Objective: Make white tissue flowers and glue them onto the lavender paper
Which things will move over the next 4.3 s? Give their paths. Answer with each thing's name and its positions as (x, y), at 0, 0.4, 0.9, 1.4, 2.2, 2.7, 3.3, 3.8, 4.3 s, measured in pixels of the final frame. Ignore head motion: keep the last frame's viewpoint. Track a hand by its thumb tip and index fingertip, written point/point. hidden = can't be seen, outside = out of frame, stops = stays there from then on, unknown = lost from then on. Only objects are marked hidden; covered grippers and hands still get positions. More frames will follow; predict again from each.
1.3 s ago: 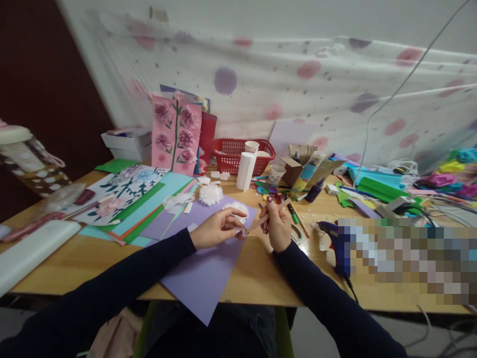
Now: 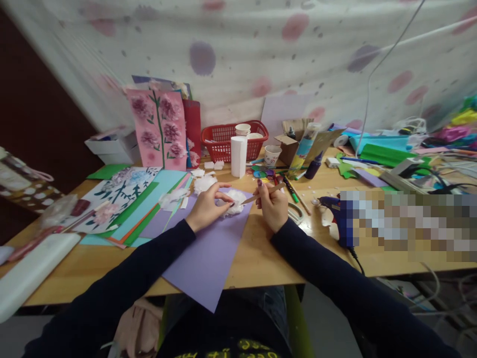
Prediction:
wooden tweezers: (259, 196) (257, 195) (258, 197) (256, 197) (264, 193) (261, 194) (261, 195) (249, 203) (248, 207)
small white tissue square: hidden hidden hidden hidden hidden hidden (180, 185) (222, 213) (225, 213)
left hand: (231, 204)/(230, 187) (235, 202)/(237, 187) (235, 200)/(239, 186) (236, 201)/(242, 187) (226, 190)/(232, 178) (177, 181)/(178, 179) (184, 187)/(182, 188) (221, 212)/(220, 202) (224, 216)/(223, 201)
right hand: (260, 183)/(254, 197) (259, 182)/(254, 196) (259, 185)/(254, 199) (254, 187)/(250, 199) (265, 180)/(258, 195) (257, 186)/(251, 189) (259, 185)/(252, 190) (248, 191)/(241, 205) (245, 192)/(241, 208)

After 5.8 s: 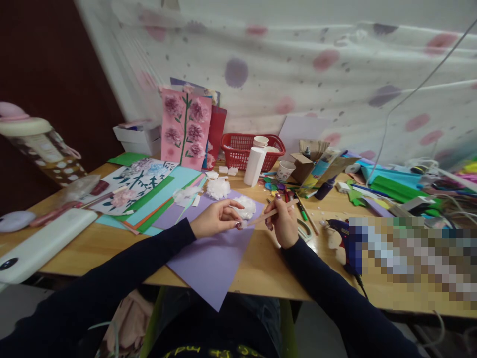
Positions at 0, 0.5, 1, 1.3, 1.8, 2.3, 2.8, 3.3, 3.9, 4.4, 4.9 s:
wooden tweezers: (273, 213) (265, 218) (277, 210) (274, 208) (278, 208) (270, 209) (266, 209) (279, 211) (267, 211) (268, 208) (259, 215)
small white tissue square: (244, 224) (243, 230) (237, 211) (247, 209) (254, 210) (251, 211) (247, 211) hidden hidden hidden hidden
small white tissue square: hidden hidden hidden hidden hidden hidden hidden hidden (189, 187) (202, 177) (236, 218)
left hand: (242, 228)/(241, 211) (246, 230)/(247, 216) (237, 215)/(237, 203) (246, 209)/(245, 191) (250, 209)/(257, 193) (250, 208)/(258, 193) (248, 204)/(256, 191) (225, 175)/(229, 170) (190, 196)/(192, 186) (200, 185)/(203, 175) (235, 221)/(240, 208)
right hand: (277, 195)/(268, 214) (267, 198)/(259, 218) (288, 193)/(271, 210) (281, 194)/(268, 207) (286, 195)/(270, 207) (275, 198)/(263, 210) (270, 197)/(261, 209) (285, 195)/(270, 208) (265, 205)/(259, 206) (268, 200)/(261, 205) (260, 204)/(252, 214)

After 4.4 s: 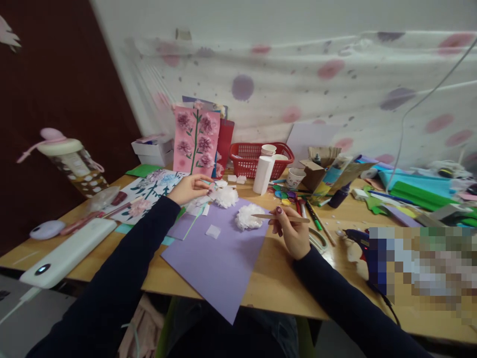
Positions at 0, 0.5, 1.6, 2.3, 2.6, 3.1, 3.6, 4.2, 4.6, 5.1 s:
wooden tweezers: (278, 218) (269, 225) (275, 225) (285, 218) (284, 217) (281, 220) (278, 219) (272, 216) (277, 217) (284, 217)
small white tissue square: (212, 187) (246, 228) (249, 235) (249, 228) (246, 215) (257, 217) (255, 218) (254, 216) hidden hidden
left hand: (210, 195)/(213, 185) (245, 231)/(250, 218) (249, 238)/(252, 222) (247, 232)/(247, 225) (244, 217)/(245, 214) (252, 216)/(257, 214) (253, 215)/(256, 218) (251, 214)/(255, 214) (249, 212)/(253, 212) (201, 177)/(201, 177)
right hand: (278, 210)/(271, 214) (270, 213)/(262, 224) (279, 208)/(272, 223) (289, 204)/(279, 217) (287, 205)/(277, 217) (283, 209)/(272, 220) (278, 209)/(269, 219) (271, 209)/(266, 219) (279, 205)/(271, 216) (285, 204)/(278, 217)

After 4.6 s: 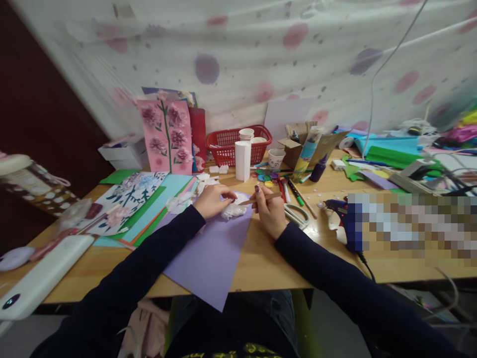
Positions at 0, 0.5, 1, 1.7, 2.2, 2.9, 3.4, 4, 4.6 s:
small white tissue square: hidden hidden (187, 193) (227, 210) (230, 214) (235, 215) (233, 218) (225, 201) (239, 205)
left hand: (231, 200)/(235, 200) (175, 174)/(177, 174) (189, 193)/(186, 193) (226, 207)/(225, 198) (234, 215)/(234, 207) (235, 220)/(235, 210) (235, 217)/(237, 212) (224, 204)/(225, 199) (235, 204)/(242, 194)

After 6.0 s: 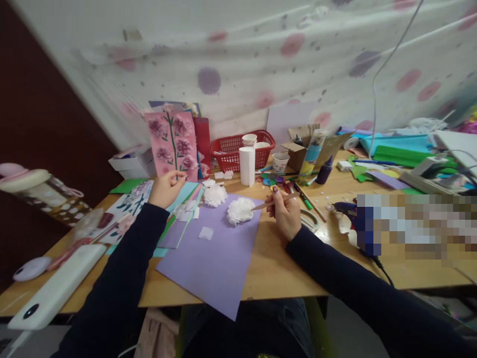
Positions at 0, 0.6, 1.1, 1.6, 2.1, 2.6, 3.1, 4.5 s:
wooden tweezers: (274, 203) (271, 204) (271, 204) (269, 207) (263, 216) (259, 220) (260, 218) (264, 206)
small white tissue square: hidden hidden (186, 205) (220, 209) (243, 228) (240, 236) (239, 235) (229, 212)
left hand: (185, 179)/(185, 179) (187, 200)/(189, 198) (188, 205)/(183, 202) (219, 214)/(220, 198) (244, 229)/(239, 226) (246, 233)/(244, 236) (245, 229)/(244, 236) (232, 210)/(226, 209)
right hand: (275, 189)/(267, 203) (271, 191)/(266, 204) (269, 192)/(265, 204) (269, 194)/(263, 208) (261, 199)/(259, 218) (258, 200)/(259, 219) (260, 198)/(259, 216) (266, 193)/(262, 206)

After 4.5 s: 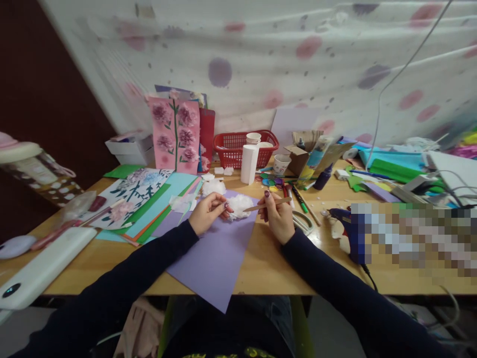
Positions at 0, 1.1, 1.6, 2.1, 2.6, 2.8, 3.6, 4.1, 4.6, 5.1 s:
small white tissue square: (228, 208) (240, 206) (240, 208) hidden hidden hidden hidden hidden hidden hidden
small white tissue square: hidden hidden hidden hidden hidden (191, 194) (188, 178) (197, 183) (238, 213) (241, 215)
left hand: (232, 206)/(225, 204) (238, 204)/(238, 206) (239, 205)/(239, 207) (238, 204)/(239, 205) (190, 195)/(191, 188) (188, 199)/(196, 188) (186, 185)/(186, 171) (196, 185)/(193, 173) (237, 213)/(239, 195) (240, 222)/(241, 202)
right hand: (268, 192)/(261, 204) (265, 195)/(259, 205) (257, 196)/(255, 206) (266, 190)/(259, 202) (273, 190)/(265, 203) (272, 190)/(266, 203) (273, 191)/(265, 204) (270, 193)/(263, 205) (267, 195)/(259, 210) (274, 190)/(265, 206)

